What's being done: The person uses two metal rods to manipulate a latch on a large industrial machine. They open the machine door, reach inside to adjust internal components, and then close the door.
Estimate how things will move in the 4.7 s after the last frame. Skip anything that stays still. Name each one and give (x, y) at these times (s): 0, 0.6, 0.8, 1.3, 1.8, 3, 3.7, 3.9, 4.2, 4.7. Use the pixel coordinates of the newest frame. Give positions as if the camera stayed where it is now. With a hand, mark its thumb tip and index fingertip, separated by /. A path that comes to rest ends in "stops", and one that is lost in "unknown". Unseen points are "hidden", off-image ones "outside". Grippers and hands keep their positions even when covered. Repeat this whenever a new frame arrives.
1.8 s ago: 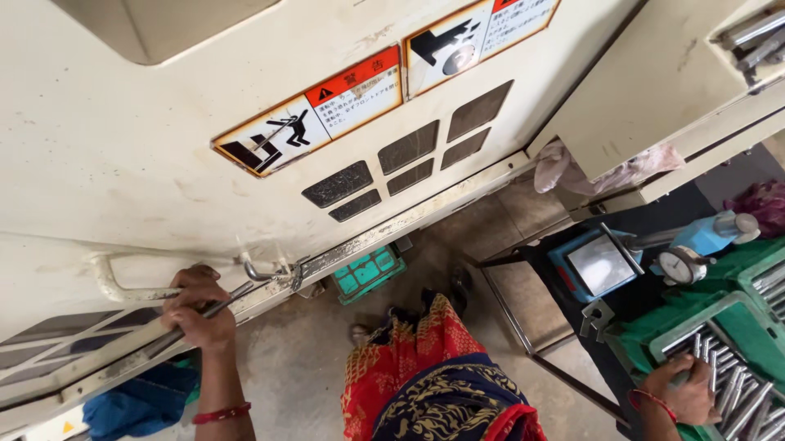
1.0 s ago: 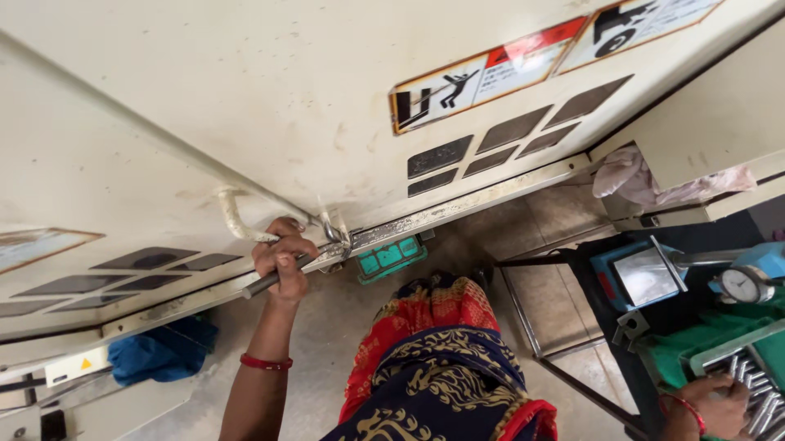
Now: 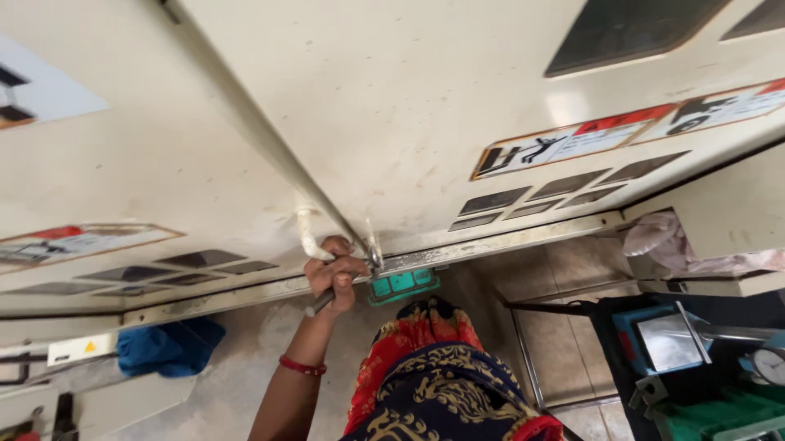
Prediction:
cream sliding machine door: (147, 172) (118, 195) (110, 213) outside outside outside stops
cream sliding machine door: (491, 129) (508, 109) (511, 104) (602, 166) (611, 197) stops
plain steel rod: (329, 296) (338, 285) (328, 283) (175, 315) (74, 322) hidden (235, 296) stops
plain steel rod: hidden (404, 269) (412, 260) (560, 237) hidden (187, 151) (141, 150) (117, 150) (117, 148) (107, 145)
machined steel shaft: hidden hidden hidden (123, 134) (123, 134) (123, 134) (145, 137) (132, 141) stops
left hand: (343, 276)/(366, 268) (356, 260)/(367, 258) (348, 257)/(355, 261) (151, 296)/(181, 276) (87, 316)/(112, 298) (241, 280)/(236, 263) (241, 288)/(232, 266) (242, 287)/(232, 265) (240, 280)/(231, 267) (239, 279)/(231, 266)

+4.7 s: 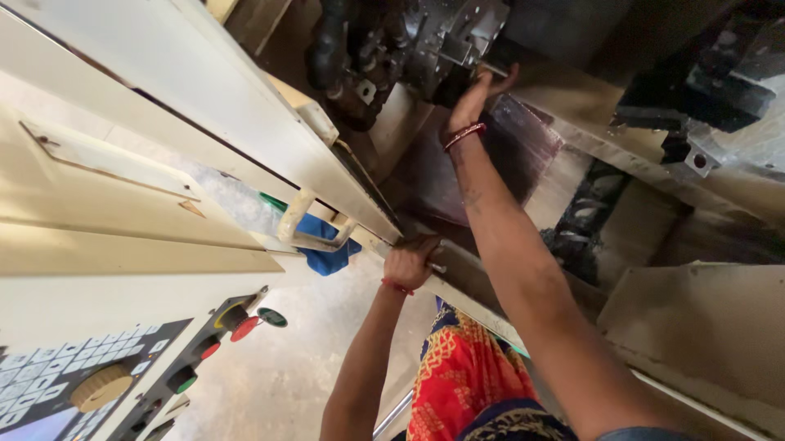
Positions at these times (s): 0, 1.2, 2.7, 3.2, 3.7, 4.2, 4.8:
plain steel rod: (428, 263) outside outside outside outside outside outside
machined steel shaft: (493, 70) (577, 387) (561, 380) (537, 352) (541, 355) (540, 353) (536, 346)
left hand: (437, 254)/(440, 236) outside/(597, 396) (574, 388)/(573, 370) (550, 356)/(555, 340) (551, 357)/(555, 342) (551, 356)/(553, 342) (548, 351)/(548, 336)
right hand: (501, 46)/(542, 33) (577, 401)/(583, 386) outside outside outside outside outside

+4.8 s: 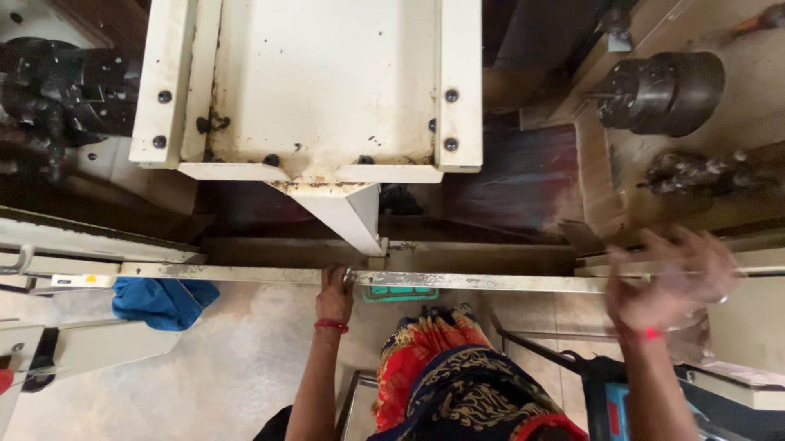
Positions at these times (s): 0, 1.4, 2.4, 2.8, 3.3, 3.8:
cream sliding machine door: (86, 239) (86, 239) (86, 239) outside (83, 167) (188, 150)
cream sliding machine door: (724, 255) (471, 208) (459, 223) (467, 209) (481, 204) (513, 180)
machined steel shaft: (347, 276) (197, 348) outside (71, 280) (231, 260) (351, 259)
machined steel shaft: (638, 279) (403, 262) (406, 254) (393, 264) (391, 266) (404, 262)
left hand: (353, 274)/(349, 263) (201, 335)/(187, 321) outside/(5, 276) (30, 253)/(58, 244) (244, 258)/(255, 251) (358, 275)/(363, 250)
right hand: (620, 249)/(651, 243) (388, 262)/(385, 264) (397, 242)/(398, 247) (387, 250)/(388, 256) (384, 251)/(384, 258) (386, 259)/(383, 260)

